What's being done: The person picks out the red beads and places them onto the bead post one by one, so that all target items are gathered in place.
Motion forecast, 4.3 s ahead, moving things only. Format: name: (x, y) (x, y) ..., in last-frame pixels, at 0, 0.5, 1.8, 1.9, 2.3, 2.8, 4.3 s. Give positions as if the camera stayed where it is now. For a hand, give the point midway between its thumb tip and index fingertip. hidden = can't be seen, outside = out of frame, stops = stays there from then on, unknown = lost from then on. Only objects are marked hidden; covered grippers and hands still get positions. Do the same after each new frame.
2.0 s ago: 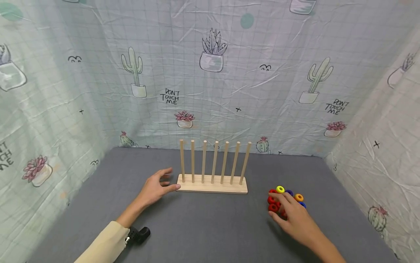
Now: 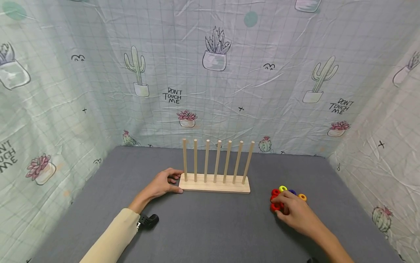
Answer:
red ring bead: (275, 207) (268, 203) (245, 188) (243, 188) (236, 181) (228, 172) (196, 147)
right hand: (273, 209) (266, 205) (242, 191) (240, 190) (233, 184) (225, 175) (194, 149)

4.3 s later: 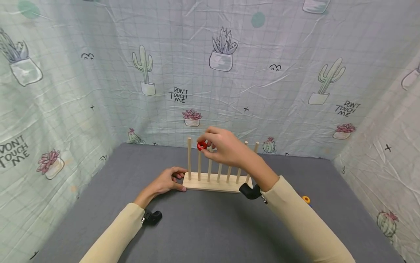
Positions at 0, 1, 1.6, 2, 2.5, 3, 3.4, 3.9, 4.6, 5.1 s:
red ring bead: (201, 146) (192, 137) (191, 135) (189, 135) (189, 136) (189, 137) (189, 139) (189, 139) (190, 179) (190, 179)
right hand: (199, 148) (189, 139) (188, 136) (186, 137) (186, 138) (185, 139) (185, 140) (186, 140) (190, 135) (198, 138)

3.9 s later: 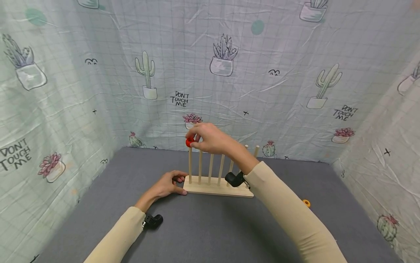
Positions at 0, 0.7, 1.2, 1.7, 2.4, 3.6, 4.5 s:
red ring bead: (190, 142) (190, 182) stops
right hand: (187, 143) (191, 138) (199, 141) (208, 152) (224, 169) (247, 191) (272, 199)

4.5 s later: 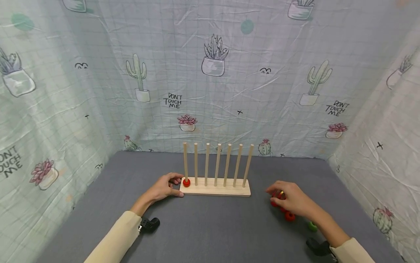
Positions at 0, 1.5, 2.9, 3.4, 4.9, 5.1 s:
red ring bead: (274, 202) (275, 203) (272, 201) (271, 200) (262, 197) (260, 196)
right hand: (268, 197) (273, 205) (271, 204) (269, 202) (260, 198) (258, 197)

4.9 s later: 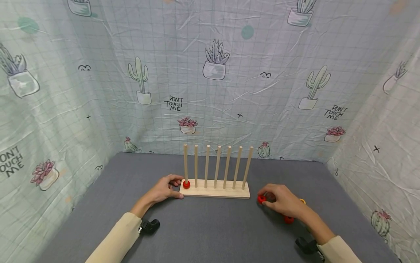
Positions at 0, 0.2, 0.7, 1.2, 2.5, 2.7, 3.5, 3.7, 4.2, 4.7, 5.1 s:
red ring bead: (261, 199) (260, 198) (252, 195) (244, 193) (233, 191) (231, 191) (223, 188) (221, 187) (214, 184) (210, 179) (207, 175)
right hand: (260, 200) (258, 199) (250, 197) (243, 195) (230, 193) (228, 192) (220, 190) (217, 189) (211, 186) (208, 181) (205, 177)

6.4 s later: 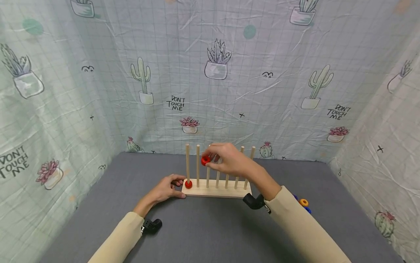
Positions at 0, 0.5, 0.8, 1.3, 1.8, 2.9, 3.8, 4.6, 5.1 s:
red ring bead: (205, 160) (204, 153) (201, 151) (195, 147) (192, 144) (188, 141) stops
right hand: (203, 163) (201, 155) (198, 152) (192, 148) (190, 146) (185, 143) stops

